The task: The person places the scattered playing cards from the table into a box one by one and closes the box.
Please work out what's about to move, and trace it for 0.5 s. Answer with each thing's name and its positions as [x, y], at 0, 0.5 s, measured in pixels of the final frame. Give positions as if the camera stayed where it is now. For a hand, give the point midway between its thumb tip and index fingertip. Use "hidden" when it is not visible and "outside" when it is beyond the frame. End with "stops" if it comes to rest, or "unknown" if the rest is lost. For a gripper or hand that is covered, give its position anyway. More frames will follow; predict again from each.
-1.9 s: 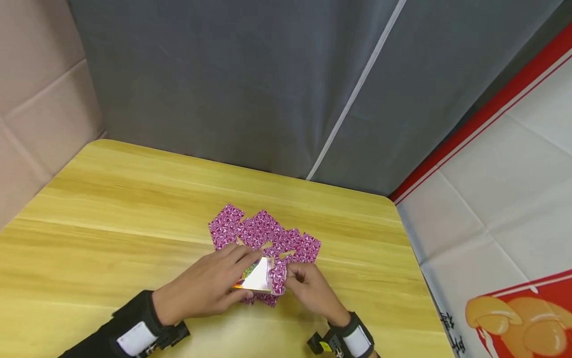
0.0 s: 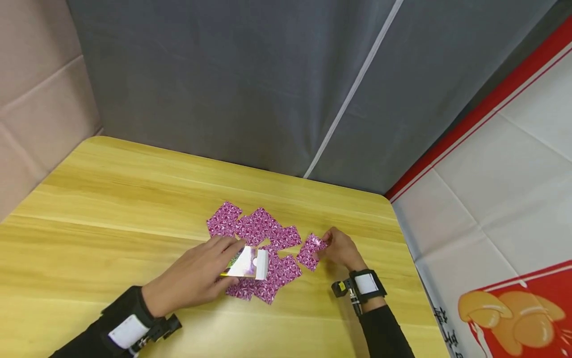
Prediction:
purple patterned playing card: [312, 252] [303, 232]
right hand: [323, 250] [320, 238]

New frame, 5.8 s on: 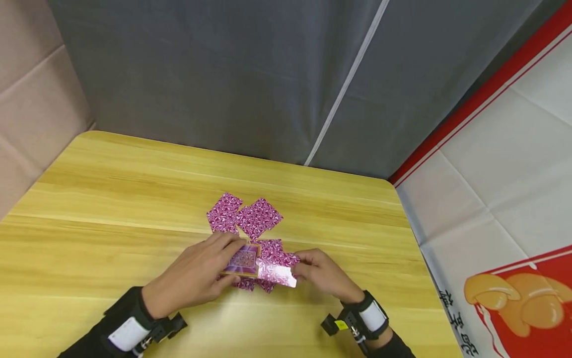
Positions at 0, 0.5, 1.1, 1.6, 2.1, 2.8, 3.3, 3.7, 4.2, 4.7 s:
purple patterned playing card: hidden hidden hidden hidden hidden [303, 272] [291, 256] [281, 272] [275, 268] [273, 266]
left hand: [244, 263] [247, 266] [252, 266] [251, 266] [248, 263] [240, 261] [245, 265] [248, 269] [251, 268] [254, 271]
right hand: [298, 275] [293, 274] [276, 276] [278, 281] [280, 257] [314, 277] [304, 258] [287, 268] [294, 256] [276, 282]

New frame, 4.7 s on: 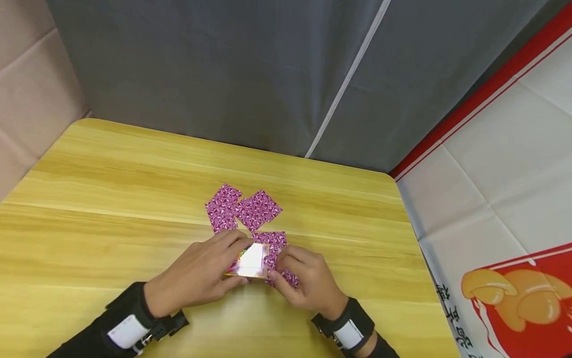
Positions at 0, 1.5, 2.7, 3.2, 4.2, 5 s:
colorful card box: [248, 260] [238, 255] [247, 264] [248, 264] [242, 265] [239, 260]
purple patterned playing card: [286, 278] [291, 256] [269, 266] [270, 263] hidden hidden
purple patterned playing card: [270, 241] [270, 241] [270, 241] [270, 241] [273, 251] [278, 268]
left hand: [252, 265] [239, 258] [249, 267] [251, 267] [245, 268] [244, 263]
right hand: [275, 276] [300, 268] [285, 257] [274, 284] [284, 258] [288, 269]

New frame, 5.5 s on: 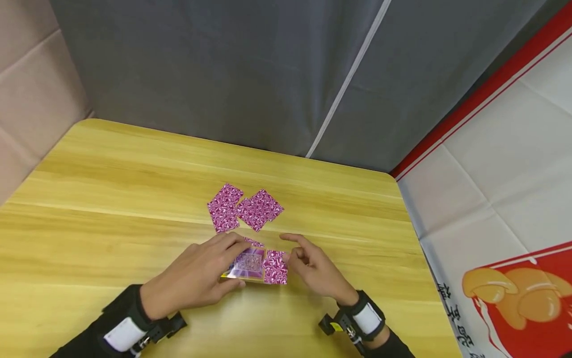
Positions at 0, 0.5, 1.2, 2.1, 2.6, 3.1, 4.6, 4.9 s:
colorful card box: [245, 264] [249, 265] [234, 246] [222, 241] [227, 246] [228, 249] [240, 261] [241, 260]
purple patterned playing card: hidden hidden [244, 268] [258, 270] [274, 245] [270, 256] [267, 264] [265, 263]
left hand: [249, 267] [252, 267] [235, 249] [222, 246] [232, 248] [233, 252] [245, 264] [245, 264]
right hand: [283, 249] [280, 267] [272, 255] [271, 263] [295, 257] [288, 265] [291, 270] [278, 262]

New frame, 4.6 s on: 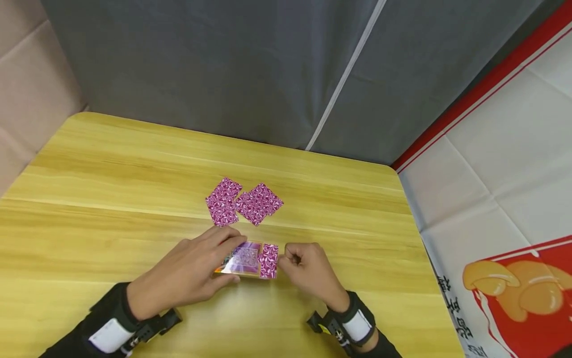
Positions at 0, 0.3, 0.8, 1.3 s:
right hand: [291, 267] [278, 259] [265, 278] [276, 211]

